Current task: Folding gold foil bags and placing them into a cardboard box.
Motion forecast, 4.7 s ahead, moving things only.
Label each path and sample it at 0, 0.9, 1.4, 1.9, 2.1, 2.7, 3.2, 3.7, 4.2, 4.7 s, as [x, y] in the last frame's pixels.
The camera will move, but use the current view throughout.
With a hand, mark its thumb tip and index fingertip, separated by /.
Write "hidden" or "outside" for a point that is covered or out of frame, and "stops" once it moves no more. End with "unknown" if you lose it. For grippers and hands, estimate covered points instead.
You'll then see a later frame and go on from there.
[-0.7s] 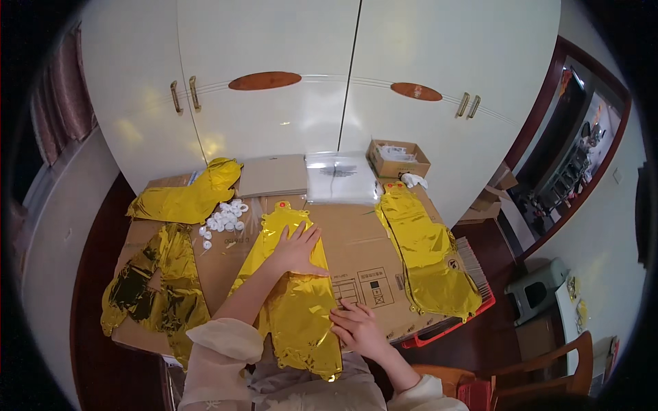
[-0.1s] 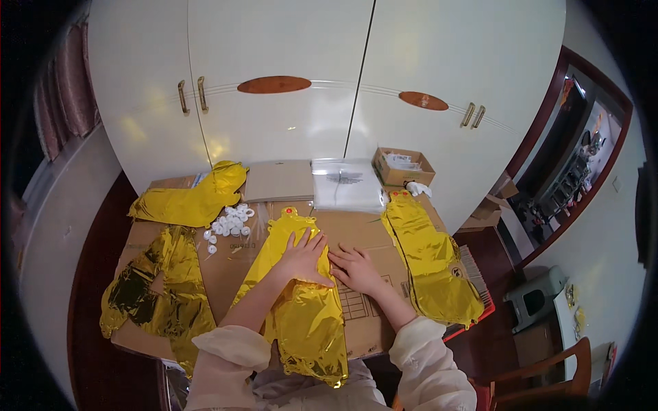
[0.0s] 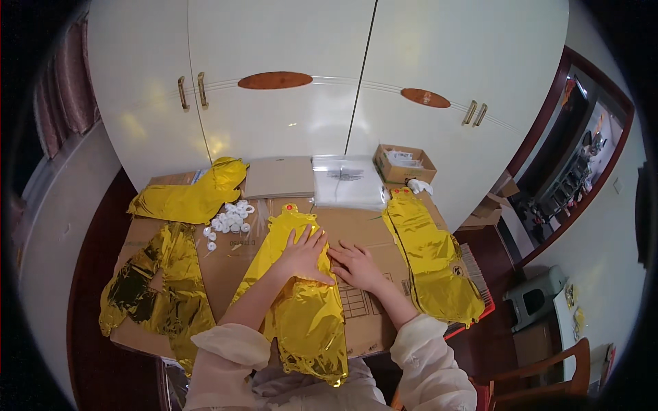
right hand: [332, 269]/[330, 251] [331, 265]/[327, 248] [338, 297]/[331, 271] [348, 315]/[336, 298] [355, 320]/[340, 311] [362, 327]/[343, 322] [364, 329]/[347, 327] [360, 329]/[345, 326] [372, 336]/[359, 330] [353, 292]/[357, 266]

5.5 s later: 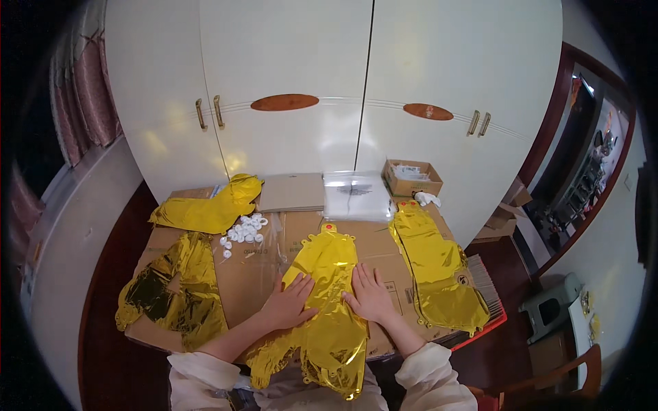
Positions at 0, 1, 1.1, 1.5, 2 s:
left hand: [315, 311]/[309, 280] [265, 354]/[247, 347] [267, 354]/[252, 349] [328, 359]/[318, 350] [322, 328]/[314, 321]
right hand: [344, 294]/[358, 268] [336, 309]/[345, 275] unknown

